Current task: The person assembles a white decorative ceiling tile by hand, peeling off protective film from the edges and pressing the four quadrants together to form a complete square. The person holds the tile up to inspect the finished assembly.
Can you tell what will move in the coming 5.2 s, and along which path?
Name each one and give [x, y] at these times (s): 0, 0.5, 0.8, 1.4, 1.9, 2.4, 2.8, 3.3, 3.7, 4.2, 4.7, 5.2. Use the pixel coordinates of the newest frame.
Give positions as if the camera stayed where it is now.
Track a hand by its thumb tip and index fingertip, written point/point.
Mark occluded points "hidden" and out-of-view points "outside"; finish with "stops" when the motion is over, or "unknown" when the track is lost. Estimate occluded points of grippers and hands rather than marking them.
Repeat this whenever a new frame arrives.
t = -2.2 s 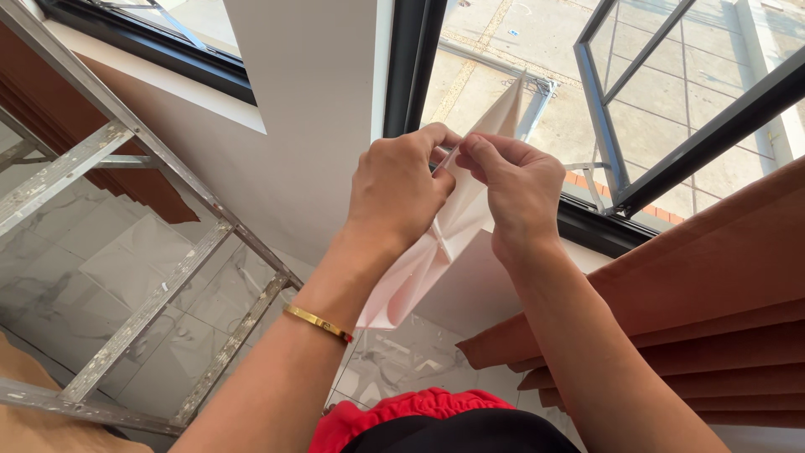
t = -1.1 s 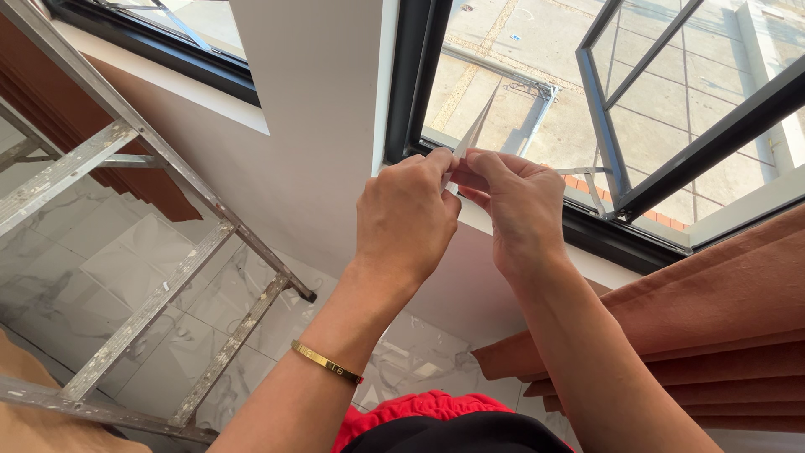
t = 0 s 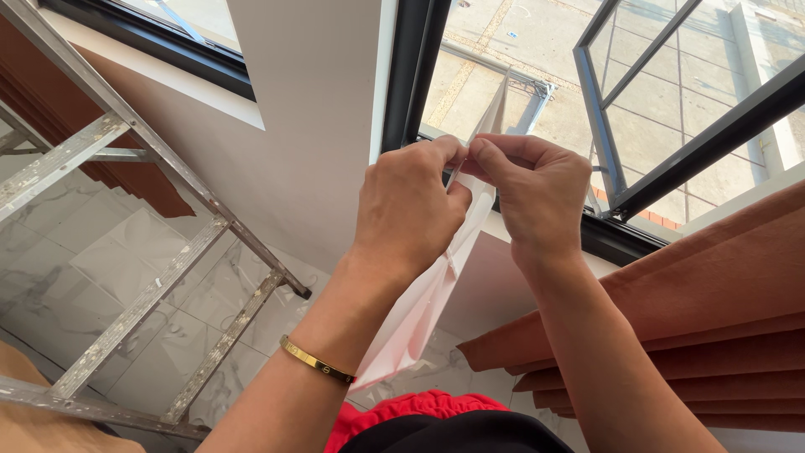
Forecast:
white square embossed ceiling tile: [450, 258] [448, 256] [433, 264] [437, 267] [433, 273] [480, 132] [469, 262] [477, 262] [483, 254] [481, 216] [470, 210] [499, 139]
left hand: [457, 182]/[461, 159] [462, 183]/[464, 158] [462, 181]/[464, 155] [464, 181]/[465, 153] [469, 180]/[470, 156] [469, 181]/[473, 162] [475, 171]/[466, 166] [464, 174]/[463, 156] [467, 178]/[478, 129] [470, 170]/[498, 121] [432, 152]/[433, 99] [382, 189]/[351, 171]
right hand: [479, 142]/[478, 141] [486, 141]/[483, 140] [483, 141]/[480, 139] [485, 142]/[482, 140] [489, 142]/[484, 140] [486, 143]/[482, 147] [479, 152]/[476, 154] [483, 141]/[482, 140] [507, 120]/[497, 126] [525, 110]/[509, 113] [503, 130]/[502, 128] [536, 238]/[538, 224]

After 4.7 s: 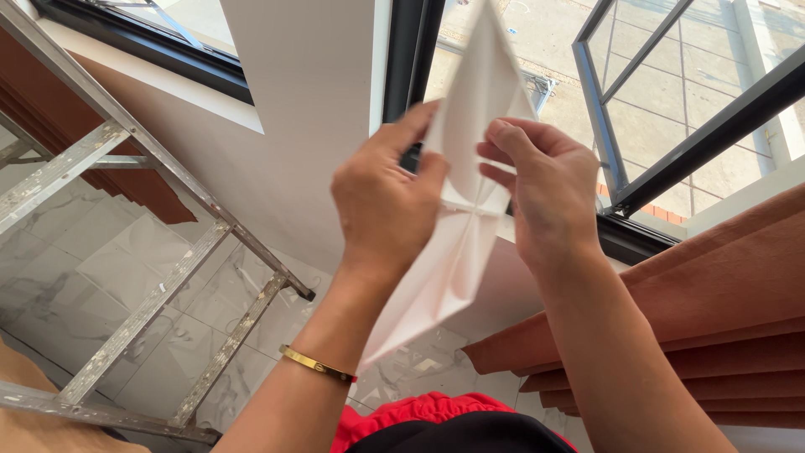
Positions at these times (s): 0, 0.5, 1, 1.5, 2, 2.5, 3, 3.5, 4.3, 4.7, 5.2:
white square embossed ceiling tile: [470, 210] [499, 138] [525, 148] [487, 165] [486, 173] [507, 169] [532, 179] [529, 178] [539, 208] [509, 182] [528, 175]
left hand: [431, 152]/[431, 99] [381, 190]/[351, 173] [379, 181]/[391, 192] [409, 196]/[424, 204] [444, 201]/[462, 223] [441, 196]/[459, 211] [450, 201]/[467, 209] [449, 199]/[465, 206] [445, 201]/[457, 222] [396, 173]/[413, 184] [378, 177]/[394, 183]
right hand: [503, 129]/[502, 127] [538, 237]/[540, 223] [597, 226]/[600, 209] [483, 216]/[479, 219] [459, 229]/[458, 228] [458, 231]/[455, 226] [463, 242]/[463, 237] [468, 237]/[463, 229] [462, 242]/[469, 242] [570, 329]/[606, 334] [570, 285]/[581, 272]

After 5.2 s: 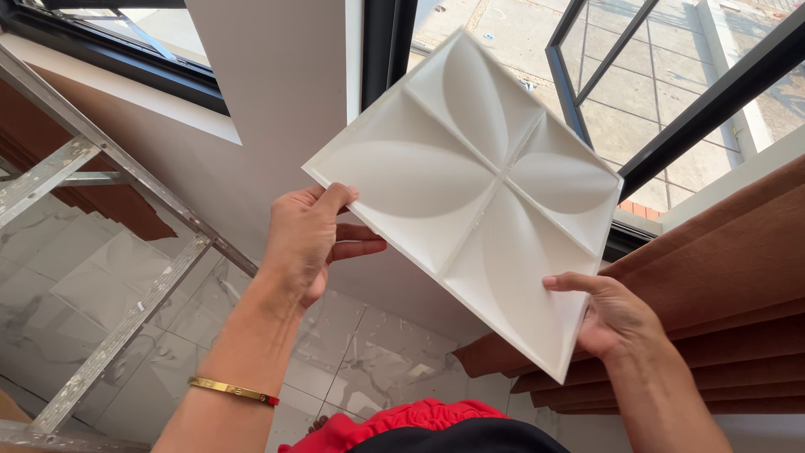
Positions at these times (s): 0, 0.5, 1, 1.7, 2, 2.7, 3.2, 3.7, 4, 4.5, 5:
white square embossed ceiling tile: [499, 176] [491, 195] [480, 209] [450, 220] [454, 225] [471, 235] [474, 234] [488, 207] [502, 190] [515, 182] [529, 187]
left hand: [349, 186]/[367, 192] [366, 213]/[327, 190] [387, 230]/[409, 238] [389, 251]/[397, 254] [394, 255]/[394, 257] [397, 255]/[397, 258] [397, 252]/[397, 257] [401, 228]/[401, 236] [410, 214]/[412, 219] [414, 212]/[409, 223] [427, 208]/[427, 214]
right hand: [548, 282]/[559, 268] [538, 292]/[547, 280] [524, 300]/[540, 293] [443, 275]/[450, 264] [396, 289]/[403, 274] [395, 288]/[406, 282] [395, 288]/[405, 280] [406, 271]/[413, 264] [414, 257]/[415, 248] [419, 253]/[416, 244] [429, 253]/[431, 245]

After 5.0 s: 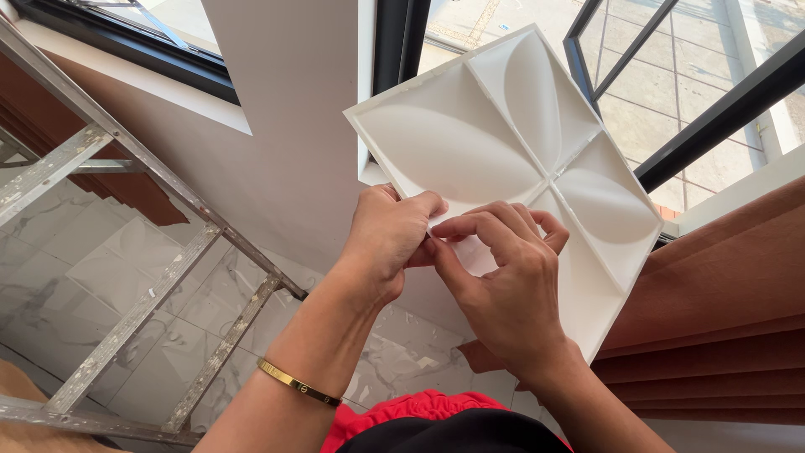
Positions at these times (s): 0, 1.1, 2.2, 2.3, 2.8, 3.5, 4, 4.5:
white square embossed ceiling tile: [545, 182] [543, 194] [502, 220] [501, 221] [486, 228] [486, 231] [487, 245] [491, 238]
left hand: [440, 201]/[439, 208] [441, 205]/[440, 207] [445, 190]/[449, 194] [444, 195]/[446, 198] [435, 208]/[439, 206] [433, 211]/[434, 219] [434, 213]/[435, 220] [433, 210]/[435, 213]
right hand: [441, 246]/[443, 238] [440, 242]/[443, 226] [452, 228]/[458, 229] [452, 230]/[461, 230] [447, 234]/[454, 241] [443, 231]/[447, 237] [441, 245]/[450, 244] [464, 228]/[468, 234]

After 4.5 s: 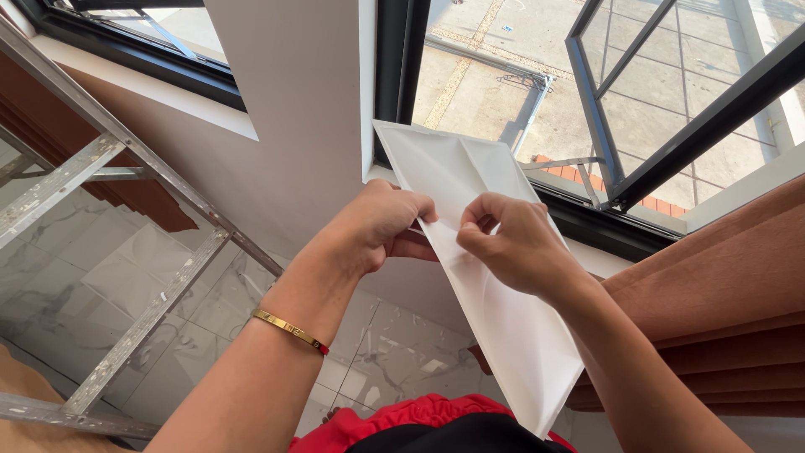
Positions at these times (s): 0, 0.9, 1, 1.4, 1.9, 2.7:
white square embossed ceiling tile: [491, 239] [462, 181] [454, 189] [401, 213] [264, 271] [167, 332]
left hand: [432, 212]/[434, 215] [375, 223]/[384, 228] [373, 238]/[381, 240] [336, 283]/[337, 280] [231, 403]/[221, 401] outside
right hand: [463, 229]/[467, 236] [579, 244]/[560, 251] [537, 264]/[540, 257] [483, 281]/[490, 256] [379, 311]/[384, 252] [306, 339]/[314, 257]

